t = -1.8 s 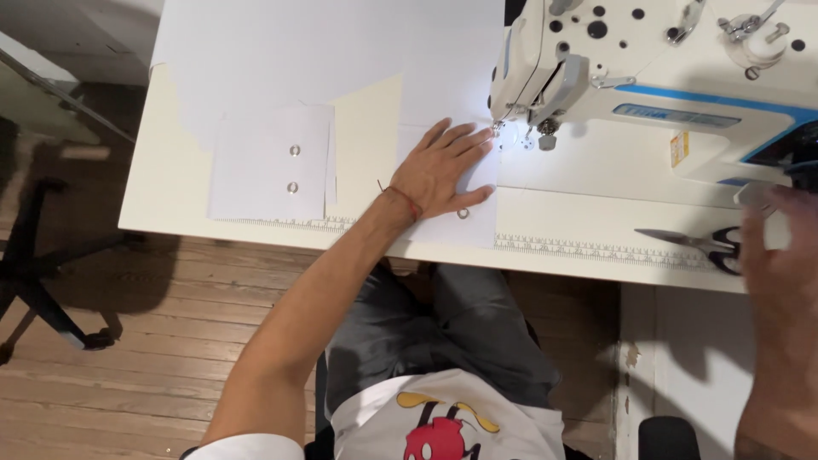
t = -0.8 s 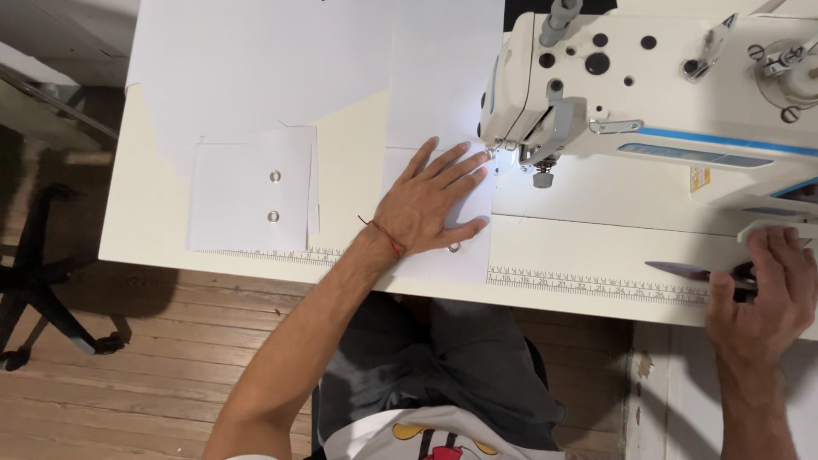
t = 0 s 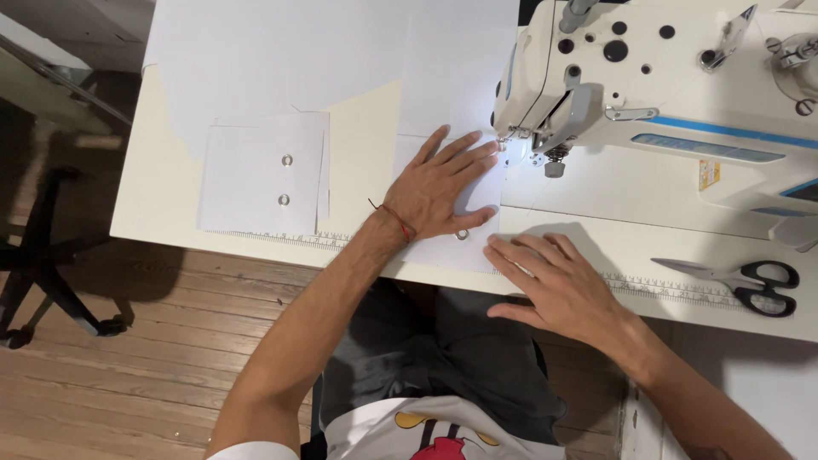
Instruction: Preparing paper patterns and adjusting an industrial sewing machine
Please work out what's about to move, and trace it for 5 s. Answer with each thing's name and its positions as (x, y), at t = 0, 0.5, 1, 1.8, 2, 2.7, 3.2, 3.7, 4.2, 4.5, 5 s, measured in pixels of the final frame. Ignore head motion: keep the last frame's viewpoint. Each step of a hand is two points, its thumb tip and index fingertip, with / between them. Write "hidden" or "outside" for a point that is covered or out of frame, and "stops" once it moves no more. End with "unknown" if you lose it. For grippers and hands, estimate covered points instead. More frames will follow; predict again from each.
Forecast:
long white folded panel with two eyelets: (450, 137) (450, 133) (450, 127) (452, 119) (453, 116) (454, 107) (456, 100) (455, 93) (457, 85) (457, 81) (457, 76)
left hand: (496, 212)/(497, 162) (498, 208)/(496, 159) (499, 203)/(498, 151) (500, 192)/(500, 143) (498, 188)/(499, 137) (499, 179)/(496, 131) (502, 172)/(492, 125) (502, 164)/(495, 121) (504, 156)/(502, 109) (501, 168)/(502, 104) (504, 160)/(503, 94)
right hand: (487, 308)/(485, 251) (487, 310)/(488, 258) (484, 306)/(488, 254) (482, 301)/(493, 250) (481, 299)/(492, 243) (479, 288)/(495, 233) (480, 279)/(497, 222) (480, 267)/(498, 214) (484, 258)/(498, 210) (484, 253)/(499, 203) (487, 244)/(501, 197)

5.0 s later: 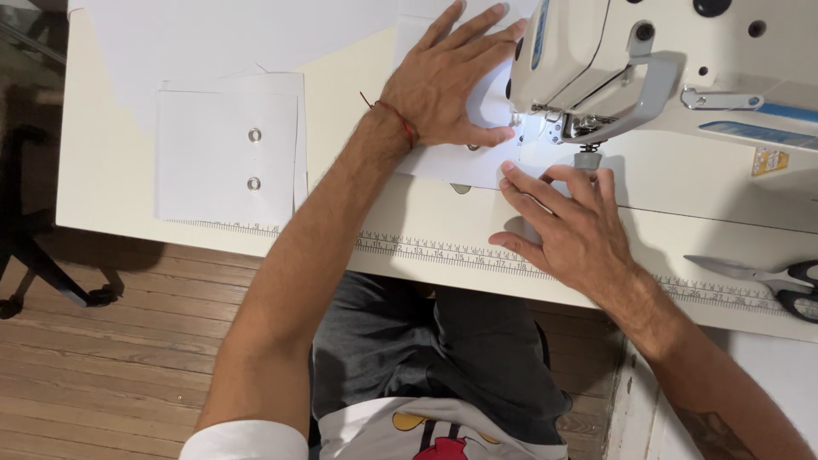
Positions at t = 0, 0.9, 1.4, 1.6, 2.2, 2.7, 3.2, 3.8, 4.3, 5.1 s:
long white folded panel with two eyelets: (456, 26) (458, 20) (459, 21) (460, 20) (462, 21) (457, 27) (467, 23) (470, 12) outside outside
left hand: (512, 135)/(514, 50) (497, 167)/(499, 100) (497, 181)/(502, 98) (499, 176)/(506, 97) (501, 162)/(501, 86) (506, 153)/(520, 63) (500, 163)/(519, 32) (488, 158)/(511, 57) (491, 149)/(505, 14) (457, 28)/outside
right hand: (487, 238)/(506, 182) (494, 227)/(507, 176) (494, 224)/(504, 180) (497, 222)/(508, 176) (500, 214)/(512, 162) (501, 214)/(512, 159) (510, 222)/(524, 170) (512, 225)/(523, 169) (509, 220)/(519, 166) (500, 219)/(510, 161)

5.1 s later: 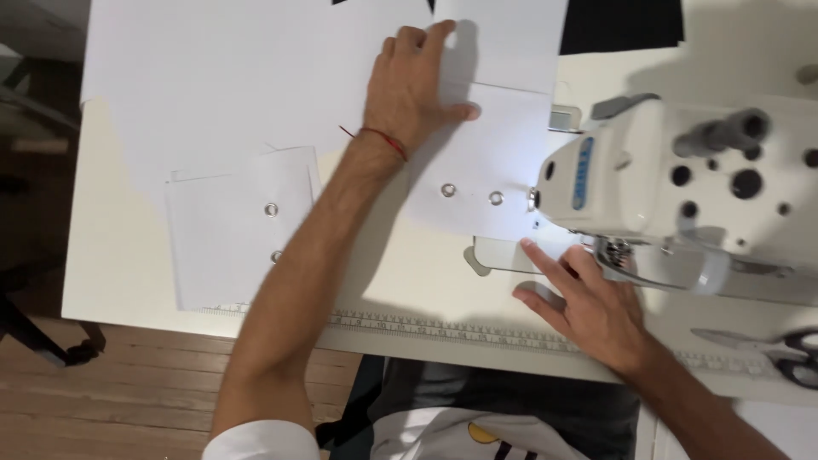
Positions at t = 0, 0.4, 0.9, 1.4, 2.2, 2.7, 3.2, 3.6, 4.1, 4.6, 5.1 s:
long white folded panel with two eyelets: (488, 87) (472, 87) (360, 135) (342, 148) (353, 158) (366, 198) (355, 215) (368, 190) (371, 169) (412, 169) (423, 175)
left hand: (473, 118)/(448, 26) (465, 113)/(438, 8) (348, 166)/(257, 57) (331, 181)/(240, 89) (339, 188)/(252, 112) (324, 199)/(282, 132) (331, 213)/(293, 131) (323, 246)/(294, 143) (337, 203)/(283, 99) (388, 196)/(373, 114) (446, 254)/(447, 228)
right hand: (520, 297)/(529, 244) (515, 302)/(521, 246) (476, 285)/(483, 236) (438, 247)/(445, 248) (448, 231)/(454, 224) (453, 232)/(460, 249) (458, 240)/(474, 265) (461, 237)/(478, 234) (456, 284)/(465, 243) (505, 273)/(510, 270) (523, 293)/(519, 273)

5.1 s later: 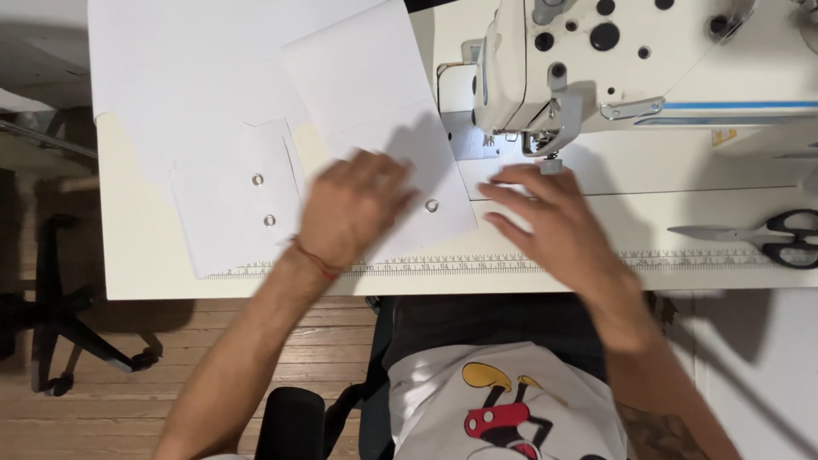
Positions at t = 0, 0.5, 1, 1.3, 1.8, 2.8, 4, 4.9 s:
long white folded panel with two eyelets: (378, 123) (378, 123) (385, 135) (385, 132) (386, 143) (381, 139) stops
black-handled scissors: (745, 235) (745, 239) (694, 265) (606, 281) (542, 239) (678, 267) (710, 239) (710, 239)
left hand: (414, 193)/(410, 168) (471, 187)/(467, 192) (467, 202)/(482, 182) (471, 194)/(488, 167) (475, 188)/(484, 160) (470, 202)/(477, 201) (460, 171)/(467, 147) (432, 89)/(427, 69)
right hand: (489, 217)/(481, 198) (807, 268)/(787, 227) (727, 283)/(723, 237) (615, 323)/(608, 267) (551, 266)/(536, 218) (684, 286)/(655, 235) (582, 136)/(586, 155) (536, 159)/(562, 183)

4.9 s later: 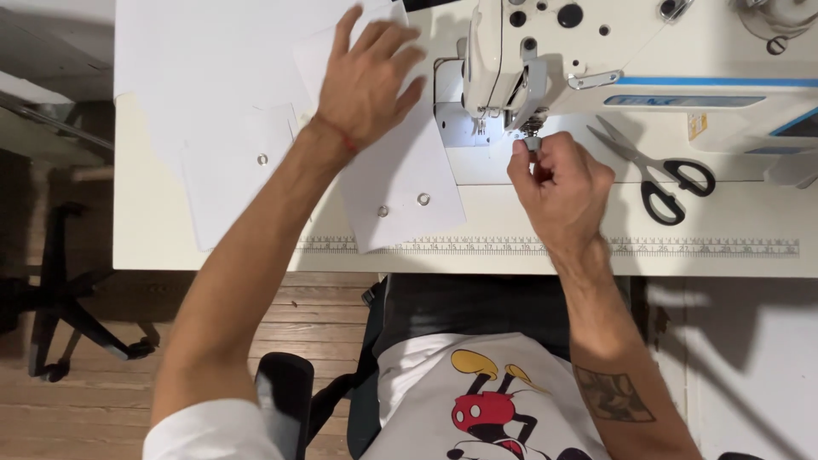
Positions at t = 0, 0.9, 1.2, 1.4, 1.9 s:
left hand: (426, 78)/(422, 60) (400, 156)/(396, 138) (401, 158)/(397, 141) (403, 161)/(399, 143) (447, 141)/(444, 126)
right hand: (519, 143)/(543, 166) (526, 141)/(521, 175) (526, 145)/(519, 174) (531, 148)/(509, 174) (563, 134)/(565, 138)

